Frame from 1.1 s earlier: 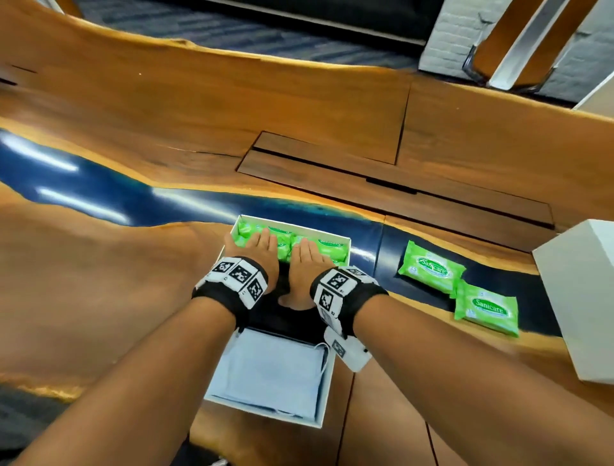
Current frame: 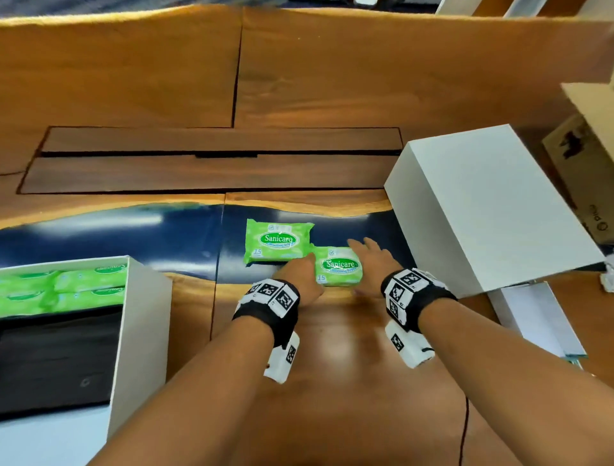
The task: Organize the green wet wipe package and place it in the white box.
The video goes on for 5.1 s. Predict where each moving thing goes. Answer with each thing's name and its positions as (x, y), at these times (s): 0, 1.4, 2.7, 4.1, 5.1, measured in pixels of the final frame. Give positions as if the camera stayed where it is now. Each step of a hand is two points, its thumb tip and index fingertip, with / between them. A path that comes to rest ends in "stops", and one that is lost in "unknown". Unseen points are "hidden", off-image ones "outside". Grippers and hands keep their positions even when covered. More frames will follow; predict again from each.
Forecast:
green Sanicare wet wipe pack: (338, 266) (21, 285) (54, 295) (83, 279) (77, 287)
left hand: (319, 285)/(312, 270) (28, 265)/(24, 259) (58, 268)/(39, 278) (110, 300)/(75, 231) (201, 281)/(195, 212)
right hand: (353, 291)/(350, 240) (68, 315)/(76, 260) (93, 317)/(88, 248) (104, 310)/(117, 232) (280, 265)/(279, 217)

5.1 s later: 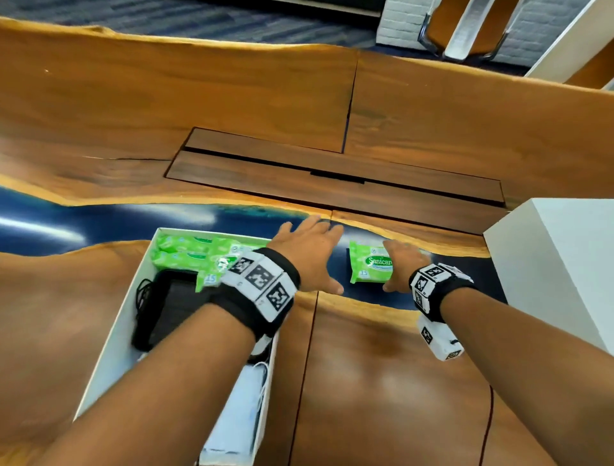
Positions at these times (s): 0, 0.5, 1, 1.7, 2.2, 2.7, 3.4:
green Sanicare wet wipe pack: (233, 266) (233, 266) (233, 266) (233, 266) (233, 266) (239, 263) (249, 266)
green Sanicare wet wipe pack: (378, 262) (380, 268) (388, 261) (198, 238) (170, 257) (189, 254) (186, 257)
left hand: (345, 287)/(341, 225) (368, 293)/(381, 245) (375, 280)/(381, 243) (184, 268)/(192, 209) (153, 282)/(168, 231) (190, 277)/(196, 220) (193, 244)/(178, 210)
right hand: (382, 288)/(386, 242) (394, 294)/(393, 258) (396, 292)/(398, 254) (211, 267)/(222, 226) (185, 296)/(206, 227) (227, 288)/(232, 234) (250, 251)/(271, 226)

